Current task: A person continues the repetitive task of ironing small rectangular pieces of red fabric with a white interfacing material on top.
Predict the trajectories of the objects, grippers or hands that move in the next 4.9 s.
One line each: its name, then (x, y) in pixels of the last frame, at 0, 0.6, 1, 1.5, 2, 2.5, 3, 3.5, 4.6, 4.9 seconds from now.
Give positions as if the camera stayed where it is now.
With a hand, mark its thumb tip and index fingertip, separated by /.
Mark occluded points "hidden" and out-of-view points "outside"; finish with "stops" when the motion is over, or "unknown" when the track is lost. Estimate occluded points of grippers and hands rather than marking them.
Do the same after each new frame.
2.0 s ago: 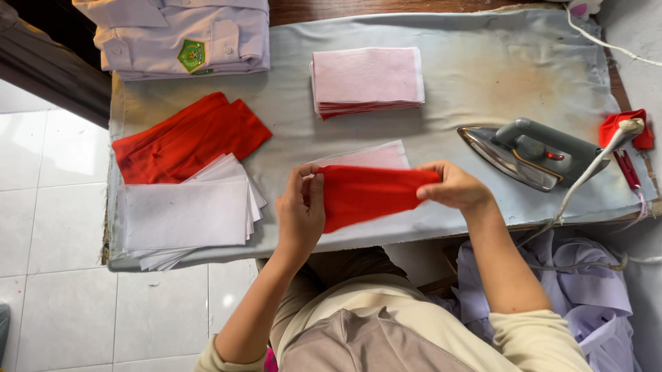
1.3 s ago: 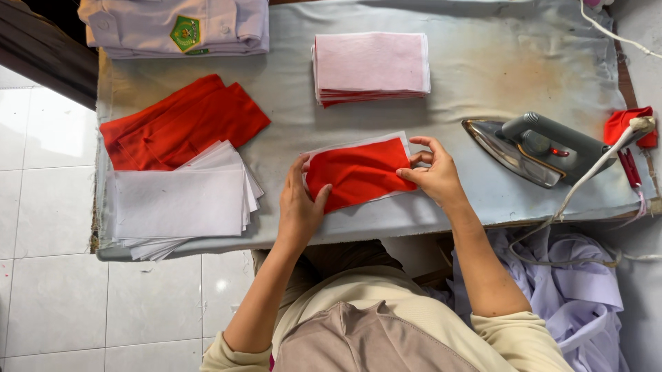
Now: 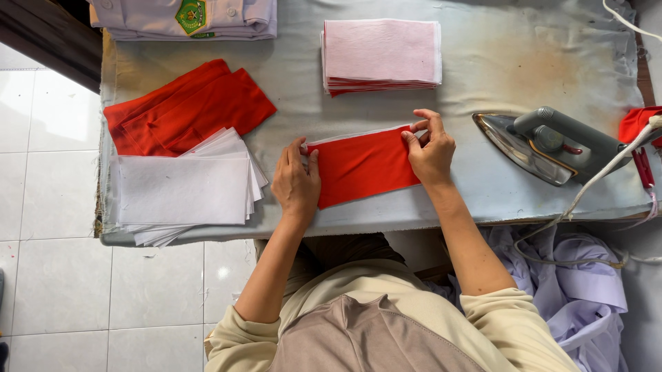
red fabric rectangle: (364, 166) (362, 169) (349, 171) (360, 175) (360, 175) (360, 175) (360, 175) (360, 175) hidden hidden
white interfacing sheet: (183, 190) (183, 190) (183, 190) (183, 190) (183, 184) (196, 189) (344, 227) (360, 158) (360, 165) (361, 165)
left hand: (313, 150)/(303, 141) (312, 148)/(306, 139) (354, 180)/(342, 147) (247, 193)/(229, 187) (234, 190)/(229, 191) (192, 198)/(188, 178) (286, 230)/(305, 213) (310, 173)/(306, 177) (312, 184)/(306, 180) (313, 185)/(307, 180)
right hand: (406, 131)/(415, 114) (408, 130)/(417, 112) (364, 171)/(381, 131) (383, 188)/(409, 151) (401, 181)/(421, 158) (379, 206)/(425, 162) (404, 216)/(396, 208) (402, 147)/(422, 112) (409, 154)/(448, 122) (412, 154)/(449, 123)

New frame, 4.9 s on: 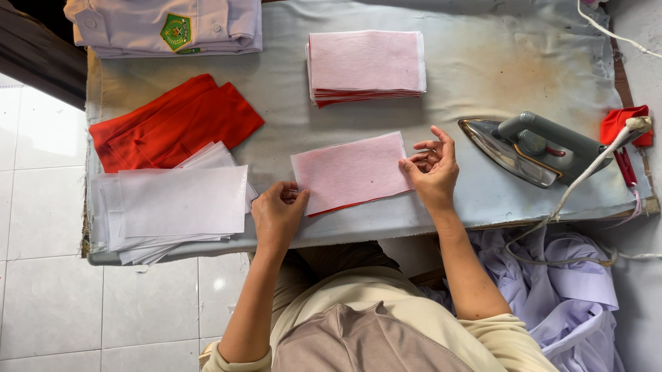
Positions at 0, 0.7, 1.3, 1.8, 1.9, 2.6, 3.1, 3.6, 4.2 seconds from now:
grey clothes iron: (534, 148) (534, 148) (534, 148) (534, 148) (534, 148) (413, 165) (378, 167) stops
left hand: (304, 194)/(298, 189) (310, 194)/(299, 188) (342, 184)/(320, 152) (348, 194)/(331, 158) (346, 199)/(327, 163) (318, 207)/(292, 179) stops
right hand: (401, 160)/(435, 128) (405, 159)/(438, 127) (404, 161)/(437, 129) (361, 199)/(379, 153) (407, 187)/(413, 167) (371, 148)/(410, 150) (349, 159)/(370, 152) (350, 157)/(370, 151) (345, 148)/(370, 145)

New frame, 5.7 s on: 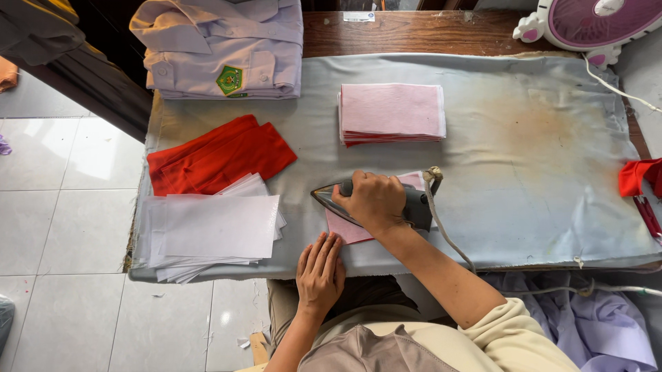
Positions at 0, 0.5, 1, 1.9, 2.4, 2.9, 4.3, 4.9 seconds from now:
grey clothes iron: (375, 202) (369, 199) (388, 214) (360, 224) (353, 222) (354, 231) (386, 193) (385, 190)
left hand: (336, 258)/(340, 239) (335, 259)/(339, 242) (335, 260)/(338, 244) (285, 287)/(296, 280) (272, 290)/(286, 283) (262, 292)/(277, 286) (345, 262)/(349, 242) (345, 262)/(349, 242)
right hand: (339, 186)/(362, 191) (335, 181)/(358, 189) (351, 204)/(375, 201) (320, 209)/(344, 213) (314, 207)/(337, 209) (313, 223)/(336, 221) (354, 198)/(372, 185) (354, 190)/(372, 180)

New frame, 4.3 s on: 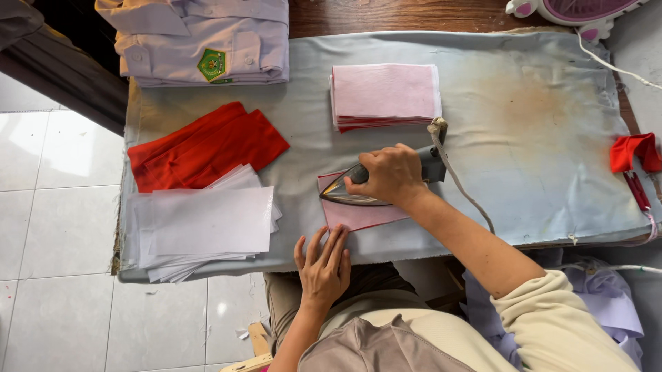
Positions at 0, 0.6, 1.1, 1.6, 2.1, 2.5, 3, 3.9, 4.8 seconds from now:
grey clothes iron: (384, 178) (383, 174) (383, 169) (435, 185) (436, 200) (481, 180) (565, 162) (568, 168) (568, 168)
red fabric rectangle: (218, 150) (218, 150) (218, 150) (218, 150) (218, 150) (218, 150) (218, 150) (229, 141) (419, 264)
left hand: (344, 250)/(348, 229) (344, 249)/(347, 230) (344, 249)/(347, 230) (344, 221)/(335, 194) (351, 217)/(330, 189) (348, 220)/(331, 192) (272, 161)/(277, 158) (246, 131)/(239, 128) (380, 278)/(351, 274)
right hand: (350, 184)/(369, 170) (350, 176)/(369, 165) (350, 164)/(370, 157) (394, 176)/(422, 174) (400, 193)/(427, 190) (441, 153)/(474, 167) (535, 128)/(584, 112) (395, 208)/(402, 170) (458, 253)/(465, 260)

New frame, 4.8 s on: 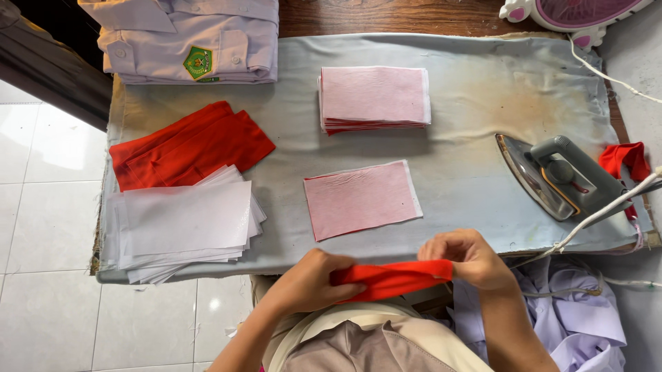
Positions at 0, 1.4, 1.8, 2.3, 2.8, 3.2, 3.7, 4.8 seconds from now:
red fabric rectangle: (391, 279) (363, 202) (359, 202) (315, 219) stops
white interfacing sheet: (189, 217) (189, 217) (189, 217) (189, 217) (206, 201) (390, 209) (372, 200) (420, 184)
left hand: (359, 288)/(330, 284) (323, 220)/(304, 199) (356, 223)/(347, 191) (308, 229)/(304, 211) (192, 234)/(192, 223) (341, 228)/(344, 210) (308, 213)/(310, 211) (310, 201)/(310, 183)
right hand: (435, 265)/(444, 272) (408, 205)/(416, 168) (362, 218)/(359, 188) (431, 196)/(430, 186) (460, 187)/(466, 185) (432, 214)/(427, 207) (398, 195)/(409, 185) (449, 181)/(459, 179)

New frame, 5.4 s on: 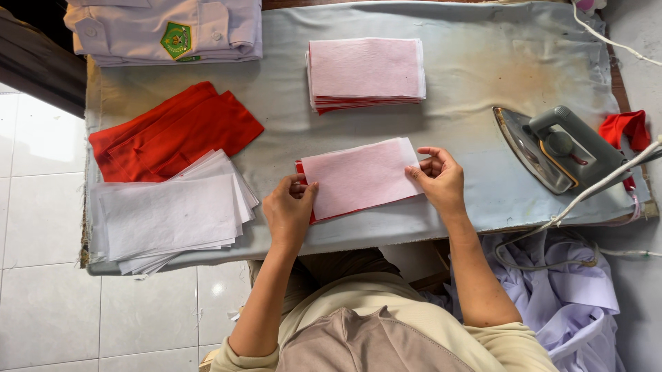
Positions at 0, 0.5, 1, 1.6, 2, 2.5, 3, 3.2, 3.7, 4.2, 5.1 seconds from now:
grey clothes iron: (554, 150) (554, 150) (554, 150) (554, 150) (554, 150) (558, 148) (406, 179) (387, 180) (386, 177) stops
white interfacing sheet: (361, 179) (358, 179) (356, 179) (356, 176) (345, 181) stops
left hand: (313, 185)/(303, 177) (310, 186)/(301, 176) (307, 186)/(298, 178) (350, 195)/(332, 160) (353, 202)/(339, 168) (337, 201)/(318, 167) (334, 205)/(315, 172) stops
right hand: (405, 167)/(419, 151) (405, 171)/(423, 153) (403, 170)/(422, 152) (402, 170)/(423, 151) (348, 198)/(350, 162) (528, 117)/(575, 127) (364, 165)/(400, 165) (347, 170)/(382, 163) (349, 168)/(380, 161) (349, 166)/(379, 160) (349, 161)/(378, 156)

